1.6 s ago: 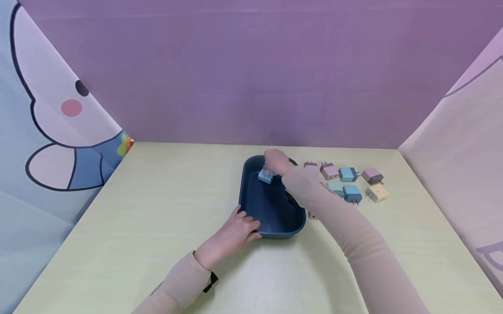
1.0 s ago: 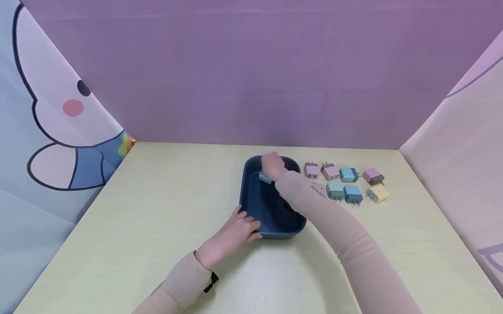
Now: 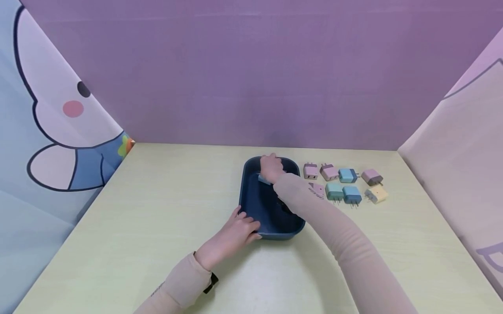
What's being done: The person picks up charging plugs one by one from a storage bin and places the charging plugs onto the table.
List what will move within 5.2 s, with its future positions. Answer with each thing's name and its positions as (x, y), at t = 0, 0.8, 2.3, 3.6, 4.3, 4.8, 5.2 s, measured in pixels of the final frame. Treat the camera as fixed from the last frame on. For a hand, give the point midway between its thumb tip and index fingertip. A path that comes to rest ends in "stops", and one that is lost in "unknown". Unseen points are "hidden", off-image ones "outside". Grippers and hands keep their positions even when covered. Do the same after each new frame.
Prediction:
white charging plug: hidden hidden (284, 179) (319, 187) (333, 198) (335, 204) (334, 206)
right hand: (262, 165) (260, 167) (278, 180) (315, 188) (327, 198) (329, 204) (329, 205)

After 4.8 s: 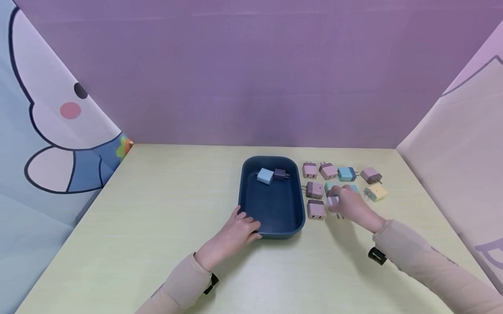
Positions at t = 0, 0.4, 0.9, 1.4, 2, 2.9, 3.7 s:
right hand: (329, 202) (328, 204) (329, 206) (329, 208) (329, 206) (320, 189) unknown

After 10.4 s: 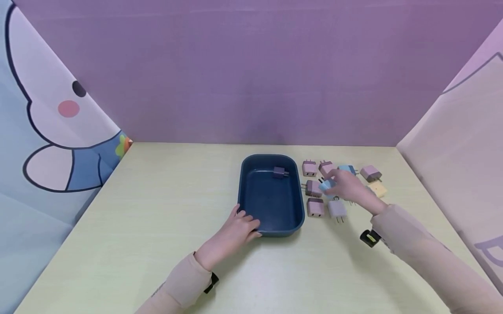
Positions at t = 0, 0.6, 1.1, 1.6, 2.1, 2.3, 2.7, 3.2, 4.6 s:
light blue charging plug: (327, 187) (340, 192) (351, 197) (355, 202) (356, 208) (357, 210) (358, 210) (358, 212) (359, 216)
right hand: (324, 186) (339, 192) (348, 197) (352, 202) (354, 209) (354, 210) (355, 211) (355, 212) (346, 196)

